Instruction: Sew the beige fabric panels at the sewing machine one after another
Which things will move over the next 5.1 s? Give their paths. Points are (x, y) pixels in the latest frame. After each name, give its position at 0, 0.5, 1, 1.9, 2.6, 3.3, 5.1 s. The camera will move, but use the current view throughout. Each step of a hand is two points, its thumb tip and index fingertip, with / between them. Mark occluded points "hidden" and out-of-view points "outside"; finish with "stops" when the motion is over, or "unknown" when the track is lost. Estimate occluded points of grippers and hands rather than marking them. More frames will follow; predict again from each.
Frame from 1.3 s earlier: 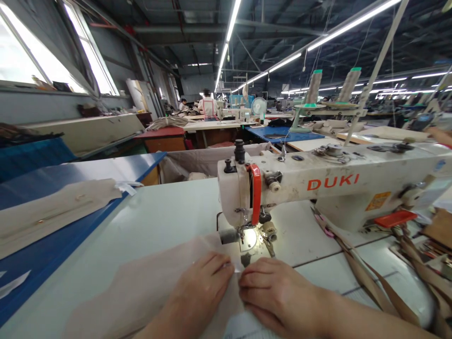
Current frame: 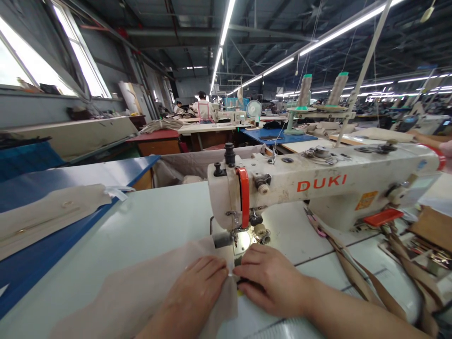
beige fabric panel: (152, 299) (150, 300) (152, 290) (159, 276) (164, 272) (156, 274) outside
small white label: (230, 274) (230, 273) (195, 257) (198, 251) hidden hidden hidden
left hand: (214, 274)/(230, 274) (218, 291)/(233, 275) (225, 270)/(234, 253) (228, 267)/(237, 249) (230, 264)/(239, 249) (225, 259)/(232, 244) outside
right hand: (240, 286)/(237, 287) (239, 285)/(237, 285) (240, 264)/(239, 264) (242, 255)/(243, 259) (244, 255)/(244, 259) (244, 258)/(245, 264) unknown

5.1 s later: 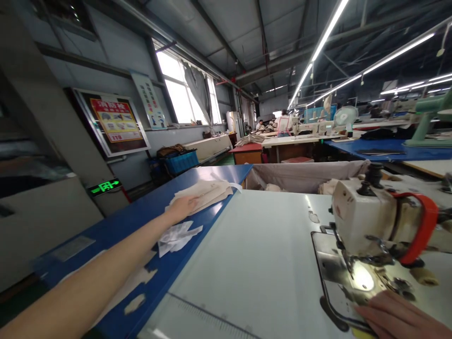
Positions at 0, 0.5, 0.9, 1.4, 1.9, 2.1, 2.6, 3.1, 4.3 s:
beige fabric panel: (121, 285) (121, 285) (76, 282) (222, 318) (275, 304) (279, 300) (277, 297) (281, 304) (281, 304)
left hand: (203, 199)/(199, 199) (94, 332)/(119, 292) (47, 288)/(70, 281) (275, 309)/(289, 310) (358, 328)/(345, 329) (346, 326)/(333, 292) (315, 332)/(324, 289) (227, 248)/(230, 235) (193, 229)/(197, 230)

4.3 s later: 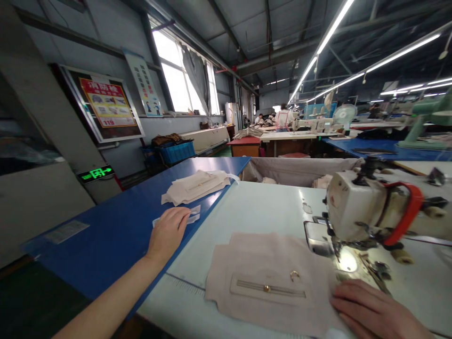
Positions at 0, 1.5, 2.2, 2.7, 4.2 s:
beige fabric panel: (272, 282) (266, 268) (266, 266) (265, 268) (274, 243)
small white label: (188, 216) (334, 280) (335, 279) (331, 270) (302, 237)
left hand: (189, 216)/(193, 217) (315, 271)/(327, 282) (314, 268)/(326, 278) (317, 271)/(329, 276) (333, 265)/(338, 258)

